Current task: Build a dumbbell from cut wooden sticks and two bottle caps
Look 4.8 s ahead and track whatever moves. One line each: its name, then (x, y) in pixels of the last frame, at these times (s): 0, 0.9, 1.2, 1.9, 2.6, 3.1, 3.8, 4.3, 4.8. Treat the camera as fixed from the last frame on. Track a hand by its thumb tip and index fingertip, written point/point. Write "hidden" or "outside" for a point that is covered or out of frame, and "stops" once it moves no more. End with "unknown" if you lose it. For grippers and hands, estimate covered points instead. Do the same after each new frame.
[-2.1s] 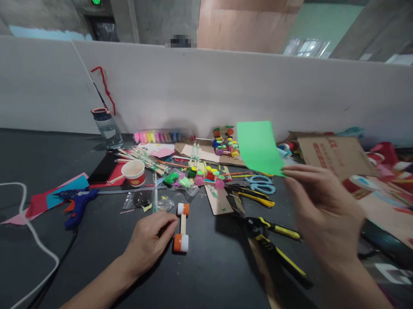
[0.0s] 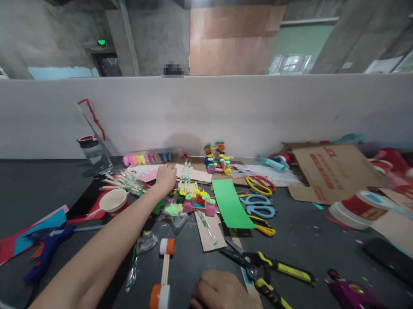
pink paper sheet: (150, 176) (159, 170) (152, 174) (181, 165) (201, 272) (198, 276) (192, 258) (189, 255) (188, 250)
left hand: (179, 177)/(177, 170) (163, 162)/(161, 157) (150, 169)/(148, 164) (178, 172)/(177, 171) (175, 285)/(185, 267) (179, 296)/(187, 291) (171, 272)/(173, 284) (172, 268)/(172, 281) (168, 265)/(172, 266)

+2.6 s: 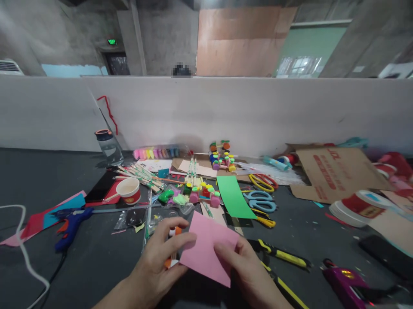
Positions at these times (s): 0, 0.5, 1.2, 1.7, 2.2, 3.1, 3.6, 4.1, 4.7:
pink paper sheet: (209, 247) (206, 252) (199, 237) (197, 235) (196, 230) (197, 235) stops
left hand: (187, 254)/(197, 240) (191, 264)/(197, 260) (183, 246)/(185, 256) (183, 244)/(183, 254) (180, 241)/(184, 242) (188, 255)/(189, 253) (182, 248)/(178, 262) (184, 249)/(177, 257) (181, 249)/(176, 257)
right hand: (213, 241)/(204, 235) (207, 245)/(201, 246) (206, 255)/(202, 246) (204, 242)/(202, 251) (206, 242)/(206, 255) (200, 252)/(199, 254) (199, 247)/(203, 259) stops

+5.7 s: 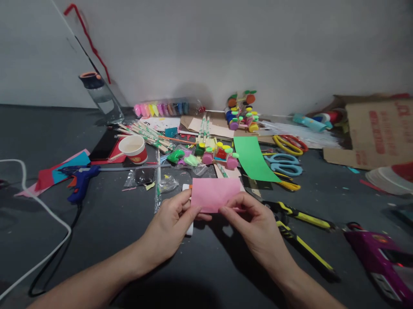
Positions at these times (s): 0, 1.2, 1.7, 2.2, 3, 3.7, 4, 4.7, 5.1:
pink paper sheet: (215, 195) (222, 198) (221, 201) (225, 199) (223, 197) (217, 194) (217, 196) (217, 256) (214, 249)
left hand: (206, 202)/(210, 194) (218, 216)/(213, 227) (218, 217)/(210, 230) (214, 218)/(211, 225) (210, 219)/(206, 238) (203, 207)/(198, 227) (201, 206)/(196, 229) (200, 275)/(202, 279) (199, 264)/(197, 278)
right hand: (221, 205)/(229, 205) (217, 211)/(223, 224) (213, 211)/(222, 228) (218, 211)/(221, 221) (221, 206)/(221, 220) (230, 201)/(235, 215) (227, 205)/(237, 218) (237, 273)/(233, 275) (234, 264)/(234, 269)

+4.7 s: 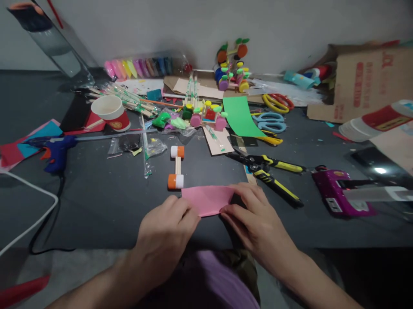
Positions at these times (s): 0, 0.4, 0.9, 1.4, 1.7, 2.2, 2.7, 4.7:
pink paper sheet: (207, 200) (204, 196) (205, 196) (204, 196) (203, 196) (203, 197) (203, 197) (207, 188)
left hand: (192, 215)/(195, 218) (192, 209)/(191, 219) (190, 207)/(187, 219) (199, 218)/(205, 206) (221, 232)/(215, 212) (205, 244)/(195, 218) (196, 242)/(192, 220) (227, 188)/(219, 190)
right hand: (225, 209)/(221, 212) (222, 204)/(222, 208) (221, 201)/(224, 208) (220, 200)/(223, 205) (221, 200)/(223, 205) (220, 201)/(224, 205) (207, 236)/(200, 213) (266, 145)/(258, 144)

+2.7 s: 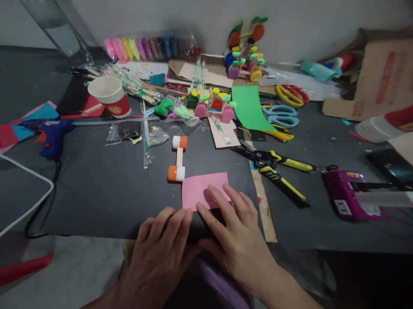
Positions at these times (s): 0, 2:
pink paper sheet: (206, 191) (213, 182)
left hand: (196, 237)/(192, 213) (236, 184)/(224, 184)
right hand: (207, 231)/(202, 208) (280, 138)/(271, 138)

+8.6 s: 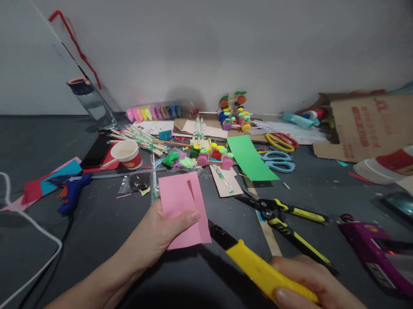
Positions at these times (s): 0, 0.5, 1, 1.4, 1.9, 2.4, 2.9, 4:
pink paper sheet: (184, 209) (182, 207) (235, 283) (245, 288) (236, 279) (236, 279) (222, 230) (229, 212)
yellow and black utility knife: hidden hidden outside outside outside outside (310, 306) (276, 240)
left hand: (204, 210)/(204, 201) (202, 210)/(203, 201) (224, 286)/(222, 274) outside outside outside (231, 256)/(232, 257) (232, 222)/(235, 224)

